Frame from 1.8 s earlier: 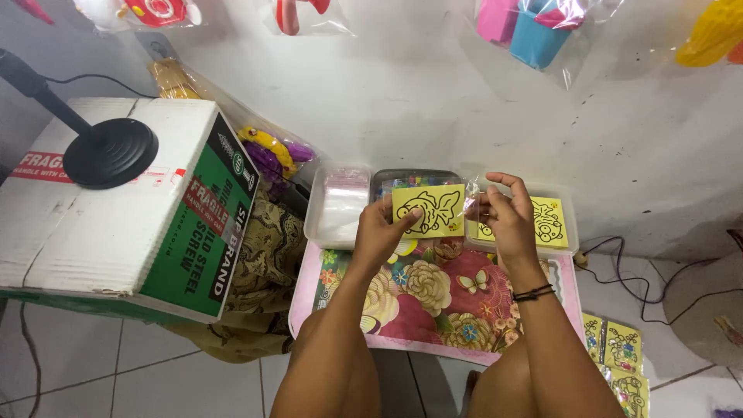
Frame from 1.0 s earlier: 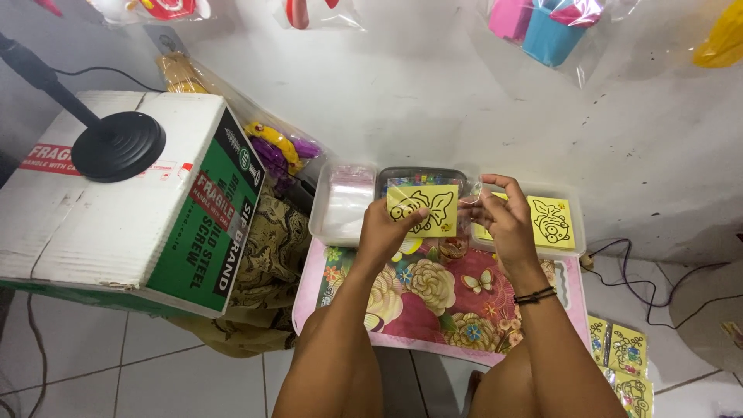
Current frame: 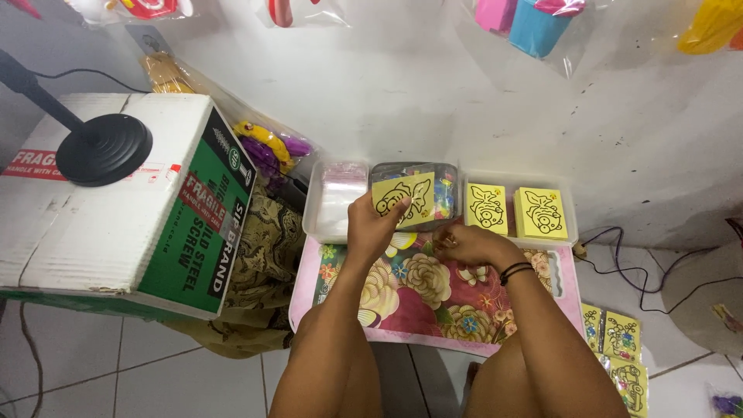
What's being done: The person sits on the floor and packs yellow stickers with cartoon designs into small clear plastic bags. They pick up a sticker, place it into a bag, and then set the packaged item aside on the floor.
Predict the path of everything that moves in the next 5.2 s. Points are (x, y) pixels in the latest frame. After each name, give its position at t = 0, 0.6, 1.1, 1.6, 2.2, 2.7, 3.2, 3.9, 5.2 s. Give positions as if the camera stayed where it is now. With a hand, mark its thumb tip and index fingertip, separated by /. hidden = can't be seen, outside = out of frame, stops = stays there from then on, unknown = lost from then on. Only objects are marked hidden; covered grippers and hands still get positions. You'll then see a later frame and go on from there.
right hand: (438, 255)/(444, 243) (443, 273)/(441, 253) (438, 257)/(441, 255) (450, 241)/(446, 240) (441, 257)/(438, 253) (440, 232)/(440, 230) (437, 231)/(439, 231) (414, 279)/(416, 277) (405, 281)/(404, 271)

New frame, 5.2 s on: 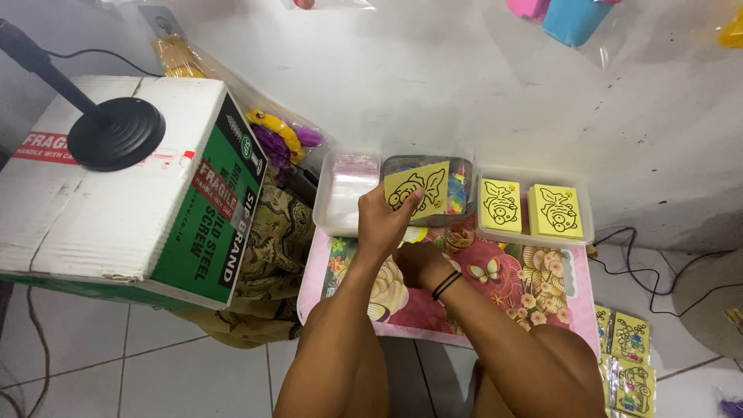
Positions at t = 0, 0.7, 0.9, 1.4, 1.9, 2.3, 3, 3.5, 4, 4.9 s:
yellow fish sticker in clear plastic bag: (418, 190) (416, 192) (418, 192) (417, 190) (417, 189) (414, 191) (416, 193) (426, 203) stops
thin wooden stick: hidden hidden hidden hidden hidden hidden (511, 194) (505, 194) (478, 200) (472, 198)
right hand: (414, 276)/(413, 265) (458, 239)/(457, 238) (453, 247)/(452, 242) (426, 262)/(434, 253) (414, 268)/(418, 255) (431, 248)/(430, 239) (490, 189)/(501, 174) (478, 195)/(505, 173) (467, 203)/(489, 176) (473, 204)/(482, 199)

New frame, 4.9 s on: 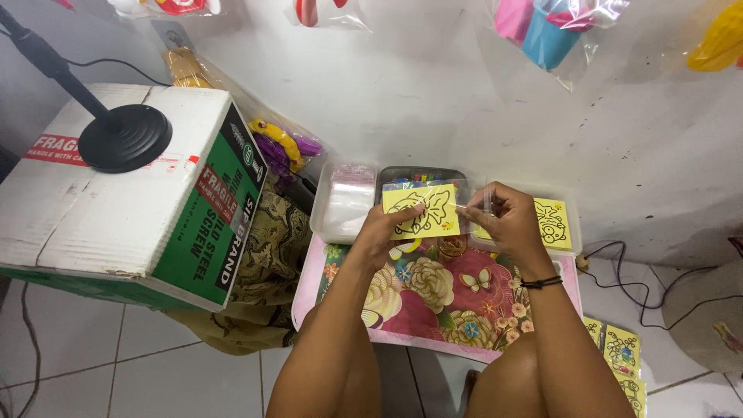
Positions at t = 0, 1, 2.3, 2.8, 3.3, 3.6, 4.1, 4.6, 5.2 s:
right hand: (464, 212)/(472, 207) (473, 200)/(467, 193) (470, 203)/(481, 187) (460, 208)/(482, 183) (459, 215)/(481, 184) (459, 214)/(479, 186) stops

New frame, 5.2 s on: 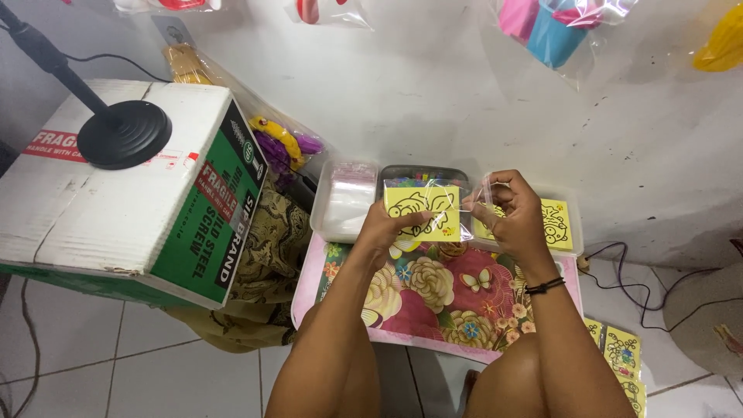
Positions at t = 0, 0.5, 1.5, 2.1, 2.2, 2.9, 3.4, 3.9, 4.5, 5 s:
right hand: (465, 209)/(482, 183) (464, 207)/(481, 186) (463, 202)/(470, 193) (471, 203)/(472, 197) (467, 203)/(469, 197) (472, 209)/(474, 195) (477, 198)/(476, 192) (475, 199)/(472, 193) (487, 192)/(466, 197) (478, 195)/(462, 196)

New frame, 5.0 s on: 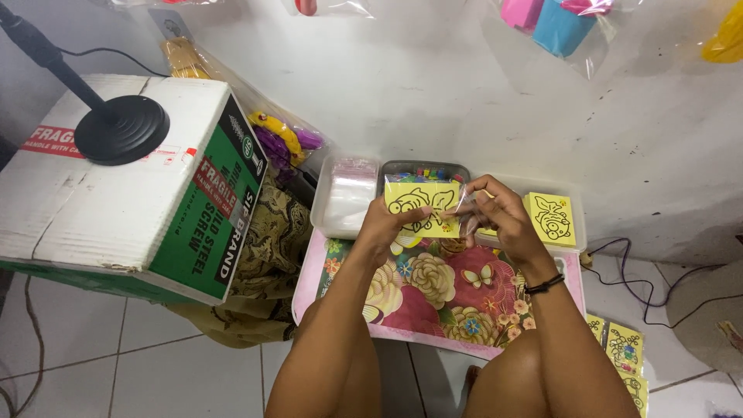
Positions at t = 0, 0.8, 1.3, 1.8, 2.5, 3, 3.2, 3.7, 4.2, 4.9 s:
yellow fish sticker in clear plastic bag: (423, 210) (417, 203) (406, 196) (407, 196) (405, 194) (405, 194) (405, 195) (418, 205) (423, 209) (436, 218)
small packet of multicolored pieces: hidden hidden hidden hidden hidden (485, 178) (491, 179) (448, 199) (442, 196) (436, 207)
left hand: (426, 215)/(412, 203) (423, 209)/(408, 200) (412, 200)/(397, 192) (412, 199)/(397, 192) (410, 197)/(394, 192) (411, 198)/(396, 192) (413, 199)/(397, 193) (424, 210)/(409, 200) (429, 215)/(415, 202) (442, 226)/(432, 210)
right hand: (481, 191)/(464, 193) (489, 183)/(505, 163) (463, 196)/(461, 194) (424, 228)/(424, 215) (454, 206)/(452, 199) (501, 181)/(503, 171) (510, 180)/(513, 171) (462, 203)/(474, 174) (454, 202)/(479, 165) (455, 210)/(457, 215)

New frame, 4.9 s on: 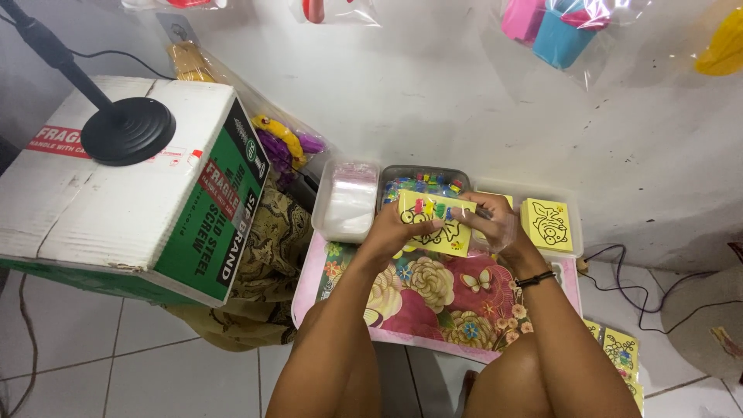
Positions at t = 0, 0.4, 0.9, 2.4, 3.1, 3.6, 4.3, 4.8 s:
yellow fish sticker in clear plastic bag: (435, 222) (434, 222) (433, 221) (441, 203) (426, 208) (426, 208) (439, 212) (438, 216)
small packet of multicolored pieces: (435, 210) (427, 207) (424, 204) (440, 215) (429, 219) (430, 221) (443, 225) (442, 228)
left hand: (441, 229)/(431, 214) (436, 227)/(427, 212) (436, 227)/(426, 211) (435, 217)/(417, 192) (431, 215)/(419, 199) (431, 215)/(419, 201) (423, 208)/(421, 197) (424, 201)/(420, 191)
right hand: (454, 214)/(456, 219) (445, 214)/(448, 219) (441, 216)/(442, 217) (463, 204)/(464, 209) (448, 225)/(446, 225) (448, 226)/(447, 223) (462, 202)/(460, 200) (463, 209)/(461, 203)

